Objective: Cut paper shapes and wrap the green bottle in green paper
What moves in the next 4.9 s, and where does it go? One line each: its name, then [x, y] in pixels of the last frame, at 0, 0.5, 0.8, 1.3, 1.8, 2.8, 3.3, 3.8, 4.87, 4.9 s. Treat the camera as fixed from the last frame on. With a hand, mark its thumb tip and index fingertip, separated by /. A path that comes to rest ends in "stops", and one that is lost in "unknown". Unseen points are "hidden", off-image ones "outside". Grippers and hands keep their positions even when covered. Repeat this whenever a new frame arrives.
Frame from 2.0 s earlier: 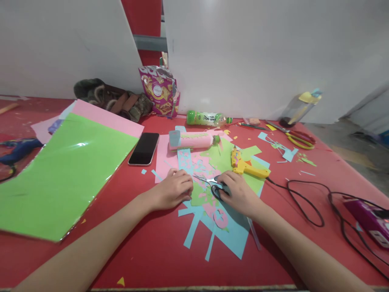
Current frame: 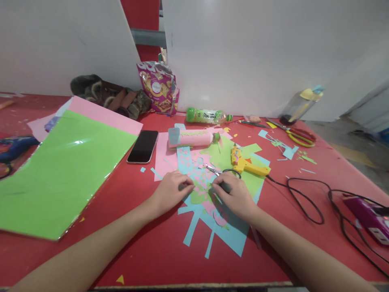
small pink paper piece: hidden hidden hidden [207, 158] [214, 183] [214, 186] stops
left hand: [194, 186]/[192, 190] [191, 167]/[194, 167] [204, 159]/[205, 157] [204, 157]/[207, 157] [219, 184]/[217, 190] [218, 187]/[218, 191] [220, 185]/[217, 191] stops
right hand: [215, 184]/[215, 190] [218, 183]/[216, 189] [217, 184]/[216, 191] [217, 186]/[215, 192] [220, 182]/[219, 185] [219, 184]/[220, 187] [219, 184]/[221, 186] [217, 185]/[220, 192] [228, 184]/[224, 180] [229, 185]/[224, 181]

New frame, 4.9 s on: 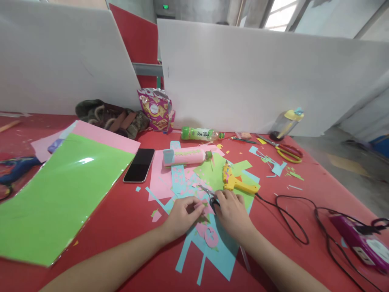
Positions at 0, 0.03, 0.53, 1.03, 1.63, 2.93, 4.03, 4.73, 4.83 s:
black-handled scissors: [211, 195] [212, 195] [221, 192] [213, 190] [203, 195] [206, 194] [226, 185] stops
small pink paper piece: [204, 207] [204, 207] [205, 204] [193, 167] [192, 164] [197, 173] [209, 188] stops
left hand: [207, 205]/[203, 212] [207, 206]/[203, 212] [204, 203]/[202, 210] [191, 165]/[190, 173] [194, 167]/[192, 173] [199, 172]/[197, 179] [207, 193]/[205, 198] [210, 191]/[205, 202] [210, 191]/[205, 202]
right hand: [218, 203]/[215, 198] [219, 203]/[214, 199] [229, 198]/[224, 194] [213, 190]/[214, 193] [202, 199]/[202, 198] [204, 195]/[208, 198] [213, 188]/[226, 186] stops

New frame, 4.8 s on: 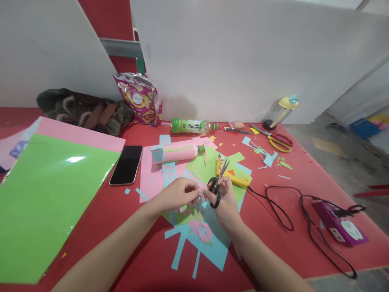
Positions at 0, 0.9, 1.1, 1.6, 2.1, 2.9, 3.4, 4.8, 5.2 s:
black-handled scissors: [217, 184] [219, 184] [218, 184] [218, 185] [215, 186] [199, 198] stops
small pink paper piece: [202, 190] [203, 187] [203, 188] [203, 189] [202, 188] [192, 181] stops
left hand: [202, 192]/[197, 203] [200, 190]/[196, 200] [201, 190]/[196, 199] [200, 191]/[197, 202] [202, 191]/[196, 201] [189, 179]/[184, 189] [189, 178]/[183, 189] [190, 181]/[183, 190] [191, 182]/[184, 192]
right hand: [205, 190]/[219, 185] [207, 190]/[220, 185] [207, 189]/[220, 185] [207, 189]/[220, 185] [204, 191]/[217, 187] [204, 208]/[201, 202] [204, 206]/[200, 203] [203, 208]/[202, 204] [203, 210]/[202, 204]

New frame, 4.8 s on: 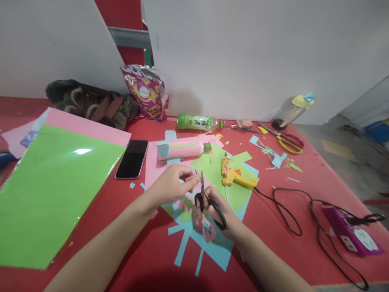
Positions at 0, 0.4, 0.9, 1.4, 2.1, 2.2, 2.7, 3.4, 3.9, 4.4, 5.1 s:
black-handled scissors: [205, 199] [204, 199] [203, 198] [202, 198] [202, 197] [203, 196] [221, 187] [226, 186] [210, 191] [205, 198] [204, 200]
small pink paper piece: [199, 182] [198, 181] [197, 181] [196, 182] [196, 180] [195, 174] [208, 190] [211, 189] [199, 180] [198, 182] [199, 190]
left hand: [197, 180]/[189, 189] [197, 181]/[190, 190] [197, 181]/[187, 191] [196, 183]/[187, 193] [197, 181]/[186, 191] [196, 175]/[187, 187] [204, 190]/[199, 200] [210, 189]/[205, 201] [198, 177]/[193, 187] [196, 180]/[189, 189] [199, 187]/[191, 197]
right hand: [210, 209]/[208, 203] [211, 210]/[208, 203] [209, 210]/[207, 205] [209, 212]/[206, 205] [208, 210]/[206, 203] [208, 207]/[206, 201] [208, 194]/[221, 189] [213, 190]/[227, 188] [210, 197]/[212, 193] [211, 212]/[208, 202] [211, 213]/[208, 202]

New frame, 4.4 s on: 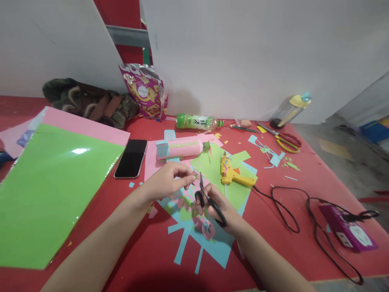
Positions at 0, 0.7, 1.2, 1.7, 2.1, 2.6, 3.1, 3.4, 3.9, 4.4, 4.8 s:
small pink paper piece: [197, 181] [199, 188] [198, 189] [200, 187] [204, 185] [205, 184] [206, 184] [206, 185] [205, 184] [205, 184] [203, 187]
left hand: [196, 178]/[189, 187] [199, 185]/[191, 195] [197, 186]/[191, 196] [198, 183]/[191, 195] [203, 182]/[195, 194] [204, 182]/[197, 194] [204, 181]/[198, 194] [205, 181]/[199, 194] [205, 180]/[196, 194] [204, 179]/[193, 191] [201, 184]/[191, 192]
right hand: [210, 210]/[207, 200] [210, 211]/[207, 200] [208, 210]/[206, 201] [208, 207]/[206, 201] [211, 204]/[205, 199] [209, 204]/[206, 198] [210, 204]/[206, 200] [209, 202]/[207, 199] [207, 202]/[206, 199] [204, 203]/[207, 199] [206, 198]/[210, 195]

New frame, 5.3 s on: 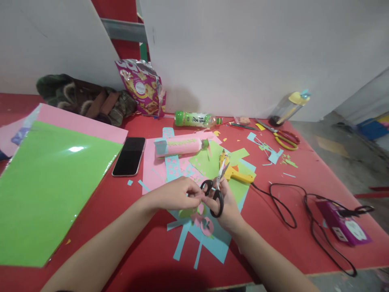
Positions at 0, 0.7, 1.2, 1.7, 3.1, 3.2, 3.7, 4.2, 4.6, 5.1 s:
black-handled scissors: [216, 187] [214, 186] [220, 184] [223, 183] [205, 196] [205, 196] [204, 197] [202, 198] stops
small pink paper piece: [202, 197] [200, 195] [201, 187] [208, 186] [197, 178] [197, 178] [196, 177] stops
left hand: [197, 201]/[188, 203] [194, 194]/[192, 205] [192, 186]/[191, 191] [211, 189]/[204, 197] [198, 178]/[196, 186] [198, 178]/[195, 187] [196, 179]/[192, 187] stops
right hand: [202, 196]/[216, 189] [202, 194]/[214, 187] [207, 187]/[221, 184] [210, 187]/[222, 183] [215, 213]/[207, 200] [215, 213]/[206, 201] [216, 213]/[206, 203] [212, 215]/[205, 204] stops

